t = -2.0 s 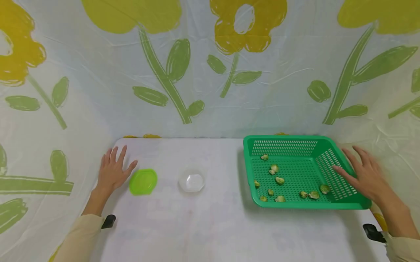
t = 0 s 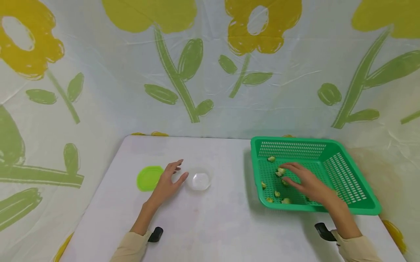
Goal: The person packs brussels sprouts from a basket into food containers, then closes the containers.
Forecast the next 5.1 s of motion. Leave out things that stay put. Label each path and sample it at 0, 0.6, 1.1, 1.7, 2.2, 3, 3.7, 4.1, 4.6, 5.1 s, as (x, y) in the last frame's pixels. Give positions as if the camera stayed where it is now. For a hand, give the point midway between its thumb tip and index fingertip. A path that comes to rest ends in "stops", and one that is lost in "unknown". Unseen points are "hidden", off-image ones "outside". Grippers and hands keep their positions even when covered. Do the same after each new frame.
small brussels sprout: (264, 185) (264, 185) hidden hidden (266, 184) (267, 169) (253, 163) (236, 164) (218, 167) (206, 172)
left hand: (186, 169) (196, 175) stops
right hand: (283, 175) (269, 179) (264, 183) (262, 189) (263, 190) (266, 172) (252, 167) (237, 167) (217, 169) (204, 174)

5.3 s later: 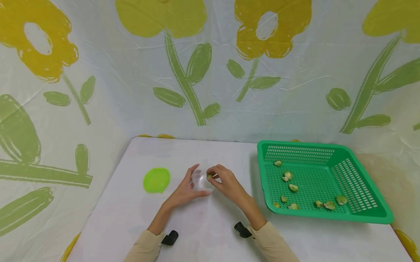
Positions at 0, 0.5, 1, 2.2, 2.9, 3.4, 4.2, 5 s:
small brussels sprout: (209, 177) (204, 179) (201, 181) stops
right hand: (208, 178) (202, 181) (200, 183) (208, 178) (234, 169) (257, 168) (281, 172) (286, 177)

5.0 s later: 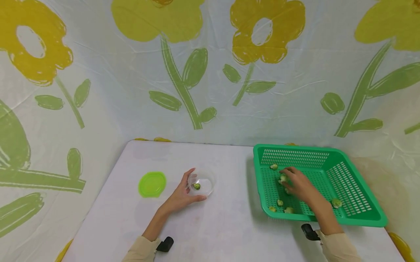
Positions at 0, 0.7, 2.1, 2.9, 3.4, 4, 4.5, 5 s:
large pale brussels sprout: (283, 179) (282, 180) (282, 174) (276, 164) (263, 162) (244, 162) (229, 165) (215, 171)
right hand: (282, 180) (283, 183) (283, 176) (279, 167) (265, 165) (244, 165) (229, 168) (216, 173)

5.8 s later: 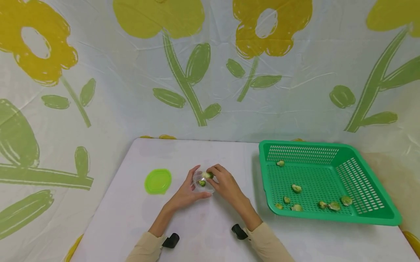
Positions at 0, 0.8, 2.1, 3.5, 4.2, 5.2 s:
right hand: (207, 178) (207, 179) (210, 180) (244, 164) (269, 165) (288, 176)

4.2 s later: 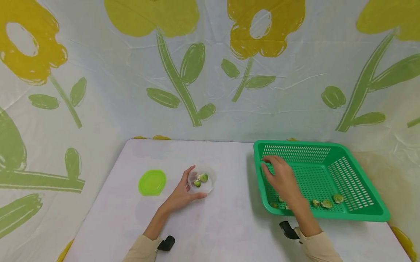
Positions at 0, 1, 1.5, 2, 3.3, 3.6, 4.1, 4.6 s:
green brussels sprout: (290, 187) (290, 187) (290, 187) (289, 185) (287, 175) (285, 168) (276, 162) (263, 158)
right hand: (264, 164) (283, 175) (285, 182) (286, 187) (284, 175) (283, 169) (275, 163) (262, 161)

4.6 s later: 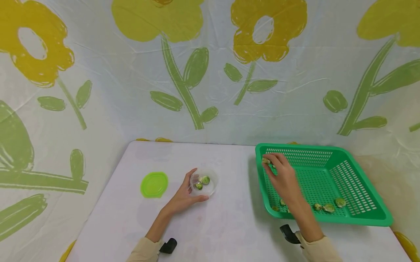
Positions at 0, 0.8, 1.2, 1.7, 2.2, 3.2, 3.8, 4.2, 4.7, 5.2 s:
green brussels sprout: (266, 161) (242, 164) (229, 168) (215, 173) (205, 179) (202, 183) (203, 186) (203, 186) (202, 186) (201, 189)
right hand: (264, 163) (240, 166) (227, 170) (213, 175) (204, 182) (201, 186) (203, 189) stops

